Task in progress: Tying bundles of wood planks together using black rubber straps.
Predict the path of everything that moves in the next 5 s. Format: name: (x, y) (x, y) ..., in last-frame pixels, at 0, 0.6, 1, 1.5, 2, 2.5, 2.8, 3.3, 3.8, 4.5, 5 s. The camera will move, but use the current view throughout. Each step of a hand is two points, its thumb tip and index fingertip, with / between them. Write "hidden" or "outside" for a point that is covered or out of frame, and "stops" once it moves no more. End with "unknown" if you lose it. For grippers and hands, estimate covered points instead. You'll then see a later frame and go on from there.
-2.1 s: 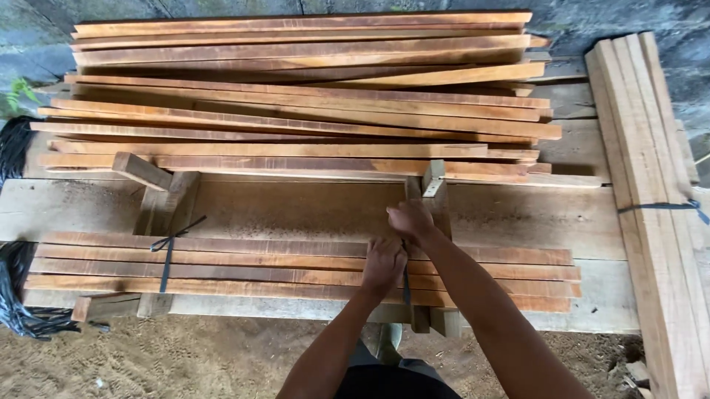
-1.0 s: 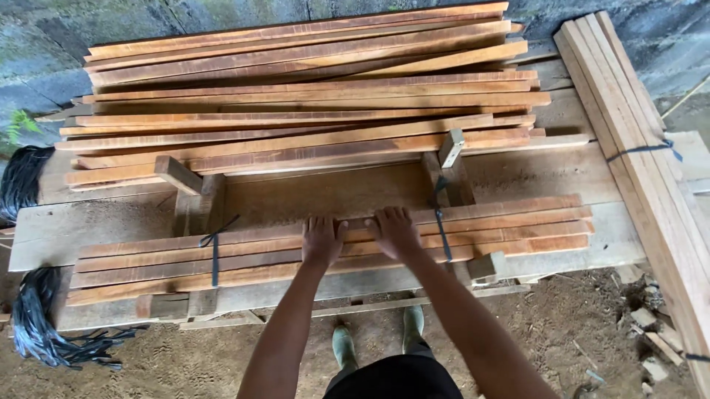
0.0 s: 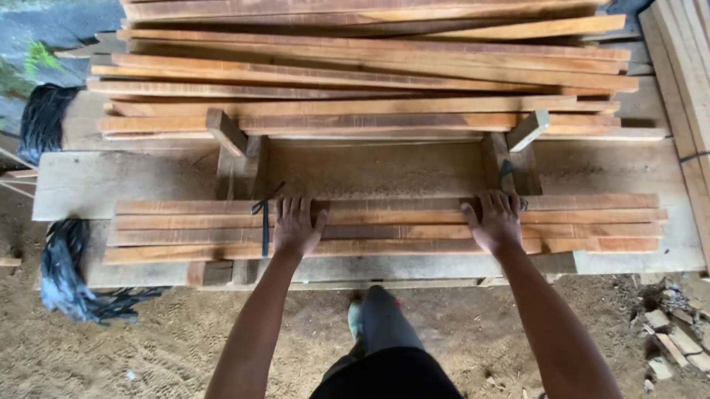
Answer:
strapped bundle of reddish wood planks: (386, 227) (388, 228) (391, 229) (393, 229) (395, 229) (397, 220) (402, 203) (398, 178) (395, 174) stops
left hand: (324, 214)/(309, 202) (326, 213)/(309, 204) (326, 213)/(311, 202) (318, 212)/(314, 203) (314, 256)/(323, 210) (306, 244)/(326, 200) (303, 227)/(316, 194) (304, 192)/(292, 155) (359, 187)/(360, 155) (357, 188)/(355, 156) (325, 190)/(322, 157)
right hand: (463, 206)/(477, 196) (465, 204)/(478, 192) (466, 203)/(479, 191) (475, 205)/(484, 201) (450, 249)/(464, 204) (472, 246)/(464, 195) (492, 229)/(477, 195) (457, 184)/(464, 146) (395, 187)/(404, 157) (402, 186)/(409, 154) (436, 187)/(445, 156)

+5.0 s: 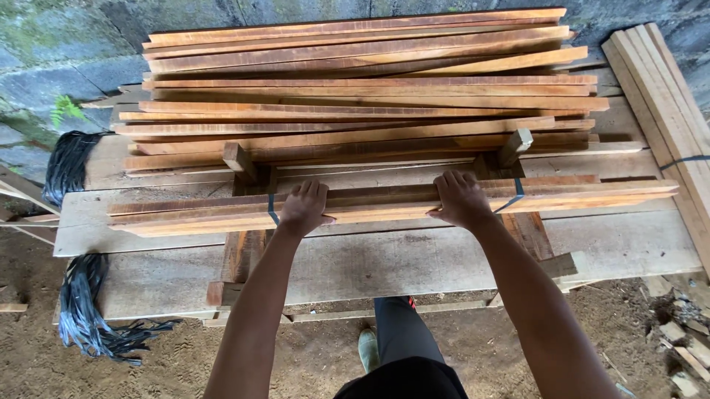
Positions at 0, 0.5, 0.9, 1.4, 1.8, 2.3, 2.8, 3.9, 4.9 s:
strapped bundle of reddish wood planks: (390, 204) (392, 204) (392, 202) (394, 204) (385, 205) (383, 208) (391, 209) (402, 209) (403, 214)
left hand: (326, 222)/(322, 191) (330, 220)/(324, 189) (331, 216)/(323, 190) (329, 221)/(322, 192) (388, 217)/(384, 184) (430, 220)/(425, 190) (454, 216)/(446, 188) (519, 211)/(510, 187) (499, 218)/(506, 189)
right hand: (433, 214)/(438, 185) (432, 211)/(440, 185) (434, 207)/(439, 183) (434, 210)/(437, 185) (435, 206)/(428, 184) (503, 212)/(507, 185) (565, 212)/(563, 189) (592, 209)/(584, 185) (584, 211)/(579, 177)

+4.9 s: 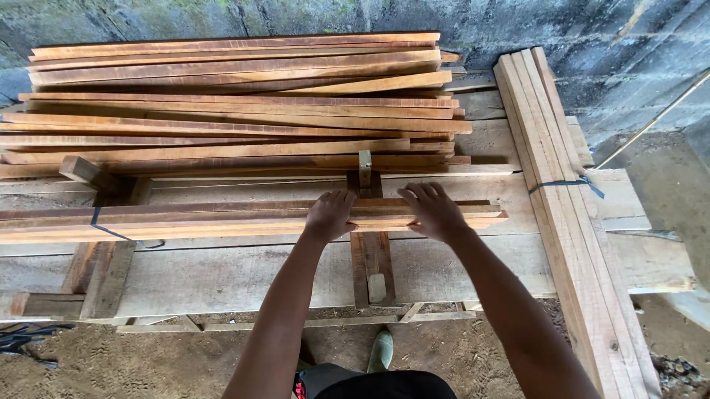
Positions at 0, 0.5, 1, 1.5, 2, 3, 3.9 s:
strapped bundle of reddish wood planks: (225, 221) (223, 221) (226, 218) (240, 210) (234, 212) (237, 212) (190, 218)
left hand: (348, 229)/(350, 201) (332, 224)/(342, 196) (218, 232)/(216, 201) (227, 224)/(223, 196) (224, 224)/(220, 198) (223, 225)/(222, 196) (33, 239)/(15, 208)
right hand: (413, 225)/(401, 192) (397, 224)/(398, 203) (383, 226)/(386, 193) (275, 225)/(268, 190) (270, 222)/(270, 196) (277, 221)/(276, 197) (121, 234)/(119, 206)

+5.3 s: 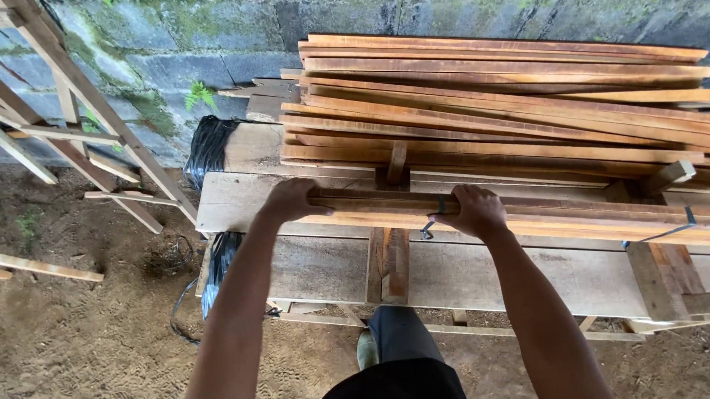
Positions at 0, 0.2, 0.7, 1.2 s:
left hand: (329, 215)/(316, 193) (294, 173)/(295, 177) (290, 175)/(293, 180) (290, 179)/(296, 185)
right hand: (438, 221)/(457, 199) (435, 221)/(456, 201) (392, 220)/(412, 197) (393, 215)/(416, 195)

